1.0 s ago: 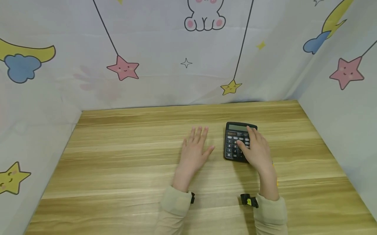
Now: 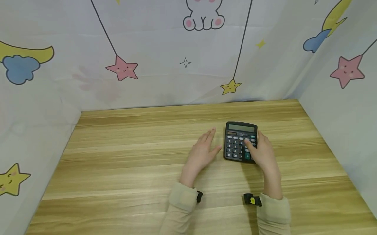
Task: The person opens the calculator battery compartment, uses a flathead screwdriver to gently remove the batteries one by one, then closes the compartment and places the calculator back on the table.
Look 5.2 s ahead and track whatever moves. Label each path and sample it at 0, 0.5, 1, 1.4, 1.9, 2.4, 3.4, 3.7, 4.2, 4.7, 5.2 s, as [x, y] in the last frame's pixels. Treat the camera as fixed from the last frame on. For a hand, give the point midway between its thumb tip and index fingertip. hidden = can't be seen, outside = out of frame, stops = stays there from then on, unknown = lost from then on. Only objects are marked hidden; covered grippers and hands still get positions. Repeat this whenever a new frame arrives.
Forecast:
left hand: [214, 136] [217, 134] [218, 134] [219, 135] [219, 138] [220, 139] [222, 140] [222, 140] [224, 138] [226, 137] [226, 135]

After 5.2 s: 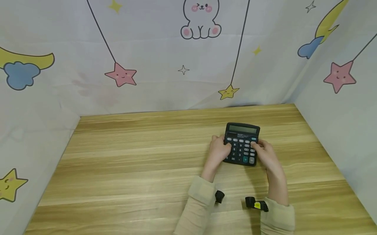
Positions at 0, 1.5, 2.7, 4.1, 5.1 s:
black desktop calculator: [242, 144] [247, 141] [249, 140] [251, 142] [248, 146]
left hand: [224, 139] [228, 137] [228, 136] [231, 132] [229, 139]
right hand: [251, 140] [259, 135] [264, 134] [262, 138] [256, 141]

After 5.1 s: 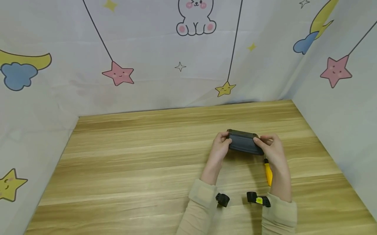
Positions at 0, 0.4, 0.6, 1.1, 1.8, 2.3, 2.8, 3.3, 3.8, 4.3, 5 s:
left hand: [226, 135] [226, 137] [226, 137] [225, 138] [226, 141] stops
right hand: [253, 136] [251, 137] [250, 138] [248, 139] [245, 142] [246, 144] [246, 144] [246, 145] [245, 145] [245, 145] [240, 145]

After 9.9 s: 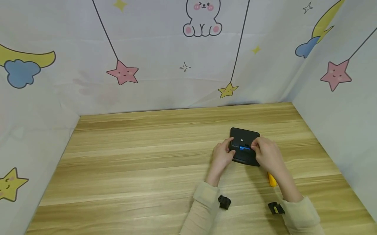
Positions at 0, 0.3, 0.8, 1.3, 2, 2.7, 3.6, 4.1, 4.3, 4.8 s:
black battery cover: [248, 152] [249, 155] [250, 161] [250, 166] [250, 172] [249, 174] stops
right hand: [249, 146] [249, 149] [247, 155] [247, 160] [247, 165] [245, 168] [245, 169] [245, 169] [245, 168] [250, 168]

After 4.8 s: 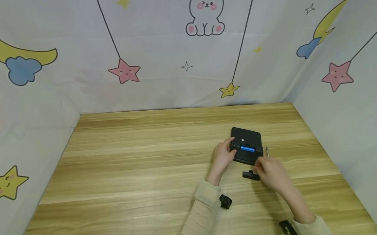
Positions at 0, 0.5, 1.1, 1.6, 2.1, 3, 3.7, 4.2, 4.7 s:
yellow-handled flathead screwdriver: [267, 152] [267, 152] [270, 165] [271, 166] [272, 167] [273, 166] [275, 163] [278, 160] [278, 161]
right hand: [251, 167] [255, 167] [260, 164] [264, 165] [266, 169] [265, 168] [269, 165] [271, 159] [269, 160]

